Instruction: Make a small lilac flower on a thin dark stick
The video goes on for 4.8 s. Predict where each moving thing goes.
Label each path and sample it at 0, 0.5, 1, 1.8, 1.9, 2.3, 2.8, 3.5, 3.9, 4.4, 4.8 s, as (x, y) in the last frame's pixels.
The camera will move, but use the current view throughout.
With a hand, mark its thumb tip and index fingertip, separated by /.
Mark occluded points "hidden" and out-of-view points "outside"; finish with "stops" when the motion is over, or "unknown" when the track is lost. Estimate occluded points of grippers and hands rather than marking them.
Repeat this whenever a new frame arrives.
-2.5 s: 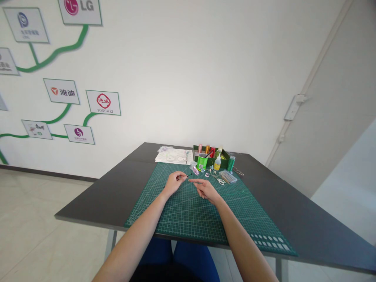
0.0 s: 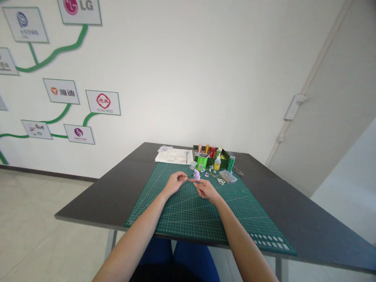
lilac flower on a thin dark stick: (196, 175) (196, 175) (196, 175) (192, 167) (192, 167) (192, 167) (192, 166) (191, 167) (191, 168) stops

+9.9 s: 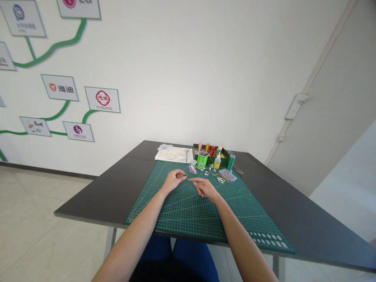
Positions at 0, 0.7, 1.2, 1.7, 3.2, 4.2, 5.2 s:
lilac flower on a thin dark stick: (192, 169) (192, 170) (192, 169) (192, 169) (231, 203) (200, 160) (194, 163)
left hand: (186, 177)/(186, 176) (187, 178)/(185, 176) (186, 176)/(187, 176) (186, 176)/(186, 176) (215, 201)/(222, 201) (199, 168)/(197, 170) (191, 170)/(190, 170)
right hand: (192, 183)/(187, 181) (192, 183)/(188, 180) (193, 182)/(188, 180) (192, 182)/(187, 180) (205, 172)/(205, 169) (202, 169)/(198, 165) (198, 176)/(192, 176)

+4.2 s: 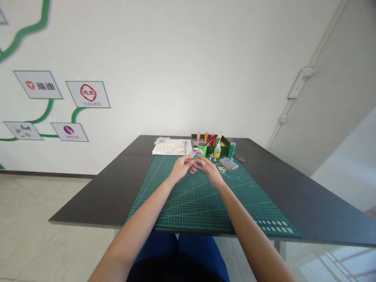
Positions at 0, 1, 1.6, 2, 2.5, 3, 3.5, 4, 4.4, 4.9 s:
lilac flower on a thin dark stick: (197, 152) (192, 155) (193, 157) stops
left hand: (197, 161)/(195, 162) (189, 163)/(188, 163) (188, 164)/(189, 166) (189, 165)/(187, 164) (189, 166)/(188, 165) (188, 165)/(187, 165) (187, 163)/(189, 167) (189, 165)/(188, 166) stops
right hand: (201, 161)/(196, 157) (196, 169)/(191, 169) (197, 169)/(193, 169) (196, 170)/(192, 171) stops

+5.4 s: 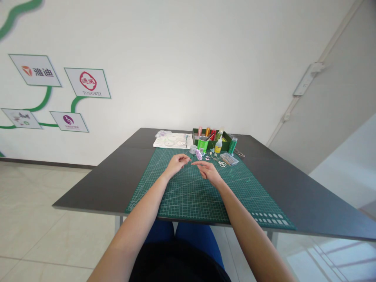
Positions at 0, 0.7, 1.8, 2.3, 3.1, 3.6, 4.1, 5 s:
lilac flower on a thin dark stick: (197, 154) (198, 154) (197, 153) (196, 159) (202, 175) (206, 177) (206, 164) (199, 153)
left hand: (191, 159)/(190, 161) (193, 161)/(189, 161) (190, 158)/(192, 161) (187, 162)/(189, 165) (192, 173)/(195, 175) (195, 175)/(197, 176) (196, 167)/(196, 167) (189, 158)/(191, 157)
right hand: (196, 166)/(191, 165) (196, 166)/(190, 165) (196, 166)/(190, 166) (193, 170)/(188, 170) (204, 160)/(198, 158) (204, 161)/(198, 158) (203, 166)/(197, 164) (198, 167)/(193, 167)

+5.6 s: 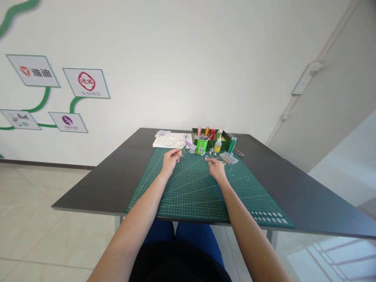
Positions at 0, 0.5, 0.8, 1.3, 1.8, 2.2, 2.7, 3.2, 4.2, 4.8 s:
lilac flower on a thin dark stick: (189, 144) (179, 139) (183, 140) (194, 147) (202, 154) (205, 156) (211, 152) (205, 153) (205, 155) (199, 154)
left hand: (183, 152)/(183, 150) (176, 147)/(175, 146) (179, 149)/(178, 147) (187, 154)/(187, 152) (195, 161)/(196, 159) (197, 162)/(197, 162) (189, 155)/(188, 160) (181, 149)/(184, 146) (195, 162)/(197, 158) (190, 161)/(193, 159)
right hand: (209, 163)/(204, 161) (225, 157)/(223, 155) (229, 156)/(227, 161) (211, 156)/(210, 154) (196, 161)/(195, 160) (196, 161)/(198, 160) (203, 157)/(204, 158) (200, 160)/(200, 161) (198, 160)/(198, 161) (196, 163)/(192, 163)

